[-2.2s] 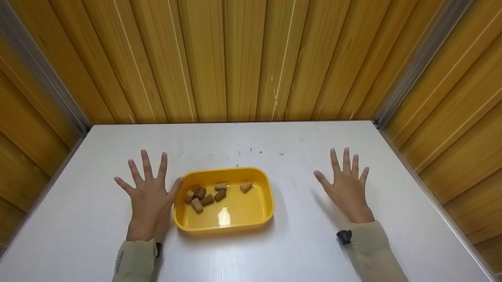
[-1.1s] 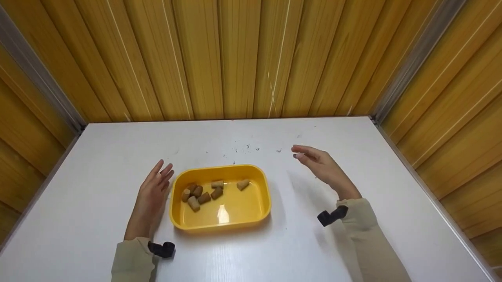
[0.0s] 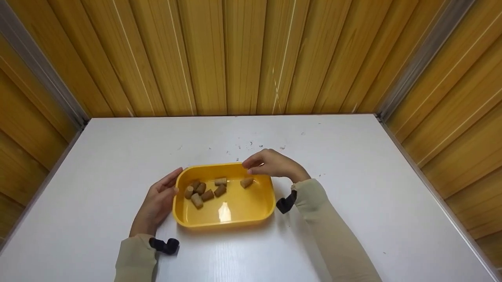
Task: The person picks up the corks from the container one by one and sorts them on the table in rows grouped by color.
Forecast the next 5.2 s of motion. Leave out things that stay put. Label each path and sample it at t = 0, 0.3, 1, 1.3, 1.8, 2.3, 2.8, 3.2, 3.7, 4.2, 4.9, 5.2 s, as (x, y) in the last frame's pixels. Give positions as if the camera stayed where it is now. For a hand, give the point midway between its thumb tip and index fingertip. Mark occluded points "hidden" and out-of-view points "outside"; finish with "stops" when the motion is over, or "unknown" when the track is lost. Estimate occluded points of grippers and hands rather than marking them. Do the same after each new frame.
light tan cork: (247, 183) (247, 183) (245, 185) (243, 188) (241, 190) (240, 192) (240, 195) (237, 196) (235, 190) (238, 182) (248, 171) (254, 167)
right hand: (250, 172) (246, 179) (246, 189) (247, 192) (244, 192) (244, 194) (241, 199) (240, 198) (238, 193) (240, 187) (253, 175) (258, 170)

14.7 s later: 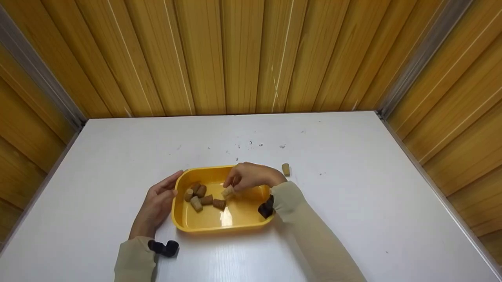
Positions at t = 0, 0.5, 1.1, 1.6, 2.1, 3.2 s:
light tan cork: (227, 191) (231, 184) (244, 175) (259, 169) (275, 167) (300, 167)
right hand: (234, 192) (236, 184) (246, 172) (260, 166) (277, 165) (303, 163)

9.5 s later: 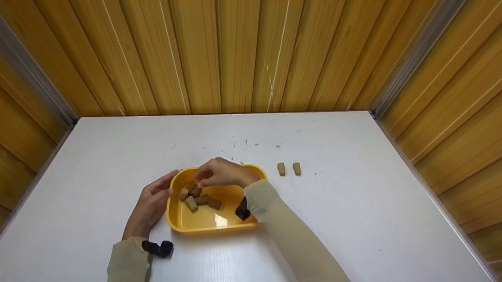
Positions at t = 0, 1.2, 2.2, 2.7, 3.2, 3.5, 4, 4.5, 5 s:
light tan cork: (184, 194) (184, 197) (186, 193) (190, 190) (197, 189) (202, 188) (213, 186) (224, 178) (241, 170)
right hand: (201, 185) (187, 200) (191, 195) (195, 191) (203, 187) (210, 187) (219, 189) (230, 180) (245, 172)

